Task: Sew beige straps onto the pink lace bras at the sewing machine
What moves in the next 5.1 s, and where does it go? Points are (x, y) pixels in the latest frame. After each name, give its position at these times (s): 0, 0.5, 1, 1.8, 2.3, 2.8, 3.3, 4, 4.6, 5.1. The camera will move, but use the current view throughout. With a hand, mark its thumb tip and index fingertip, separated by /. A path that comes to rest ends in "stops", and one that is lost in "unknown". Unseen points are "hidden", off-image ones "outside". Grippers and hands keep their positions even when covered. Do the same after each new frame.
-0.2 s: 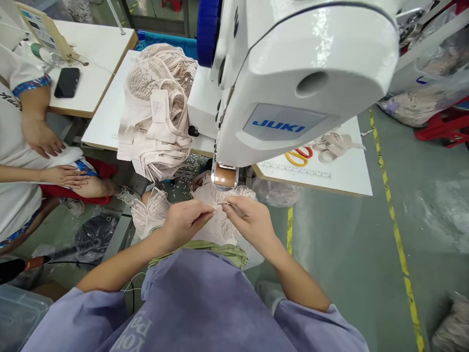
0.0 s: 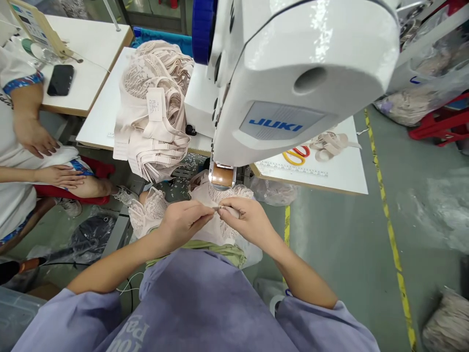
pink lace bra: (217, 223) (217, 225) (217, 221) (220, 222) (221, 223) (223, 202) (220, 202) (234, 194) stops
left hand: (211, 215)/(213, 214) (211, 214)/(212, 214) (212, 216)/(214, 218) (214, 212)/(219, 212) (220, 204)/(216, 210) (203, 187)/(219, 182) (200, 183)/(219, 182) (213, 187)/(221, 180) (212, 184)/(216, 189) (209, 185)/(215, 180)
right hand: (221, 209)/(219, 214) (219, 215)/(216, 216) (224, 211)/(220, 213) (221, 218)/(217, 221) (227, 204)/(222, 205) (231, 177)/(238, 187) (228, 183)/(223, 176) (236, 176)/(235, 180) (233, 170)/(229, 159) (233, 173)/(230, 174)

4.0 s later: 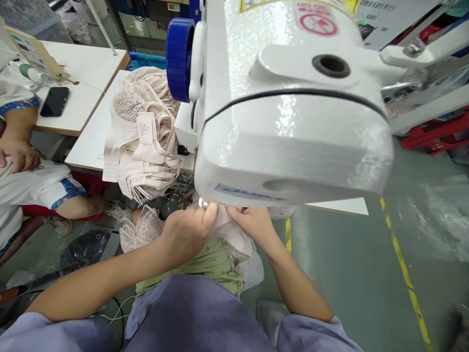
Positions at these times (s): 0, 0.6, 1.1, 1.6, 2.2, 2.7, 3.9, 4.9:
pink lace bra: (226, 227) (229, 223) (226, 224) (219, 225) (162, 300) (180, 268) (201, 250) (199, 263)
red and yellow scissors: (289, 179) (289, 179) (289, 179) (289, 179) (289, 179) (289, 179) (289, 179) (216, 259)
left hand: (202, 219)/(212, 211) (202, 217)/(206, 222) (199, 216)/(205, 210) (197, 219)/(196, 210) (155, 259)/(156, 267) (174, 238)/(175, 241) (179, 230)/(177, 241) (187, 230)/(192, 239)
right hand: (228, 205)/(228, 210) (224, 200)/(221, 187) (225, 203)/(222, 204) (229, 205)/(232, 204) (162, 302)/(168, 279) (179, 241)/(179, 239) (217, 219)/(210, 214) (220, 269)/(220, 251)

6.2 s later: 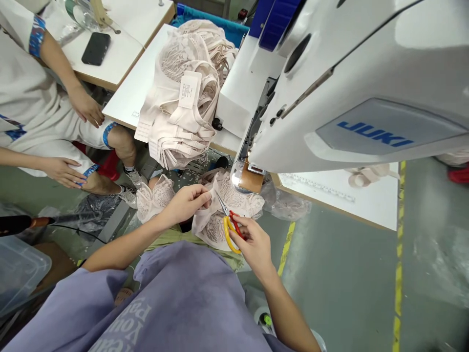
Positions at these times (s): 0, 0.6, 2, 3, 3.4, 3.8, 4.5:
pink lace bra: (213, 221) (223, 224) (259, 196) (260, 192) (261, 193) (268, 193) (249, 214)
red and yellow scissors: (230, 221) hidden hidden hidden hidden (333, 163) (333, 163)
left hand: (212, 194)/(209, 204) (203, 191)/(211, 192) (244, 184)/(246, 178) (240, 183)/(239, 179) (244, 186)/(245, 182) (252, 189)/(252, 185) (230, 200)/(235, 197)

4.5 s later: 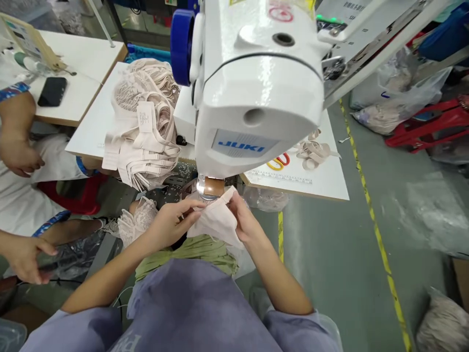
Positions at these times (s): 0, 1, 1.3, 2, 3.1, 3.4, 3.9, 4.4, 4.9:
pink lace bra: (217, 221) (210, 230) (209, 233) (185, 230) (218, 246) (198, 245) (200, 275) (180, 270) (193, 255)
beige strap: hidden hidden hidden hidden (302, 142) (263, 187) (216, 242) (236, 217) (209, 225)
left hand: (197, 212)/(203, 208) (198, 230)/(197, 231) unknown
right hand: (229, 192)/(219, 198) (208, 249)/(198, 250) (224, 232)/(224, 220) (220, 237)/(224, 238) (311, 137)/(308, 143) (281, 167)/(286, 175) (212, 230)/(216, 234) (249, 204)/(254, 209) (219, 212)/(207, 219)

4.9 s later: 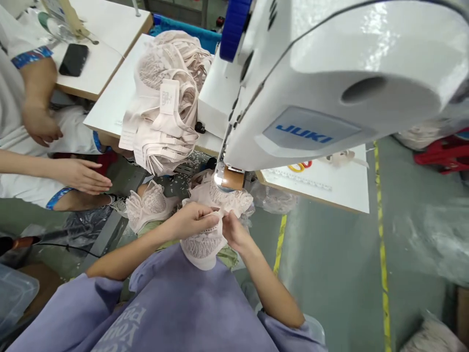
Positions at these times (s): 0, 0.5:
pink lace bra: (203, 242) (207, 228)
right hand: (233, 204)/(218, 209) (222, 217)/(216, 218)

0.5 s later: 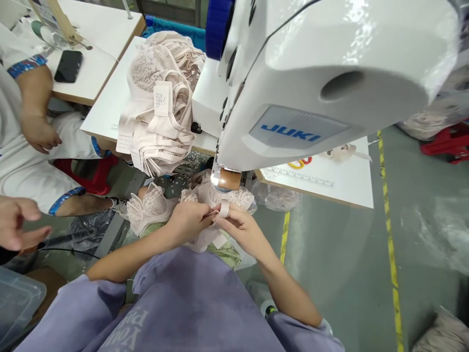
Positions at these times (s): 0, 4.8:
pink lace bra: (205, 231) (235, 198)
left hand: (214, 216)/(202, 223) (231, 197)/(238, 178)

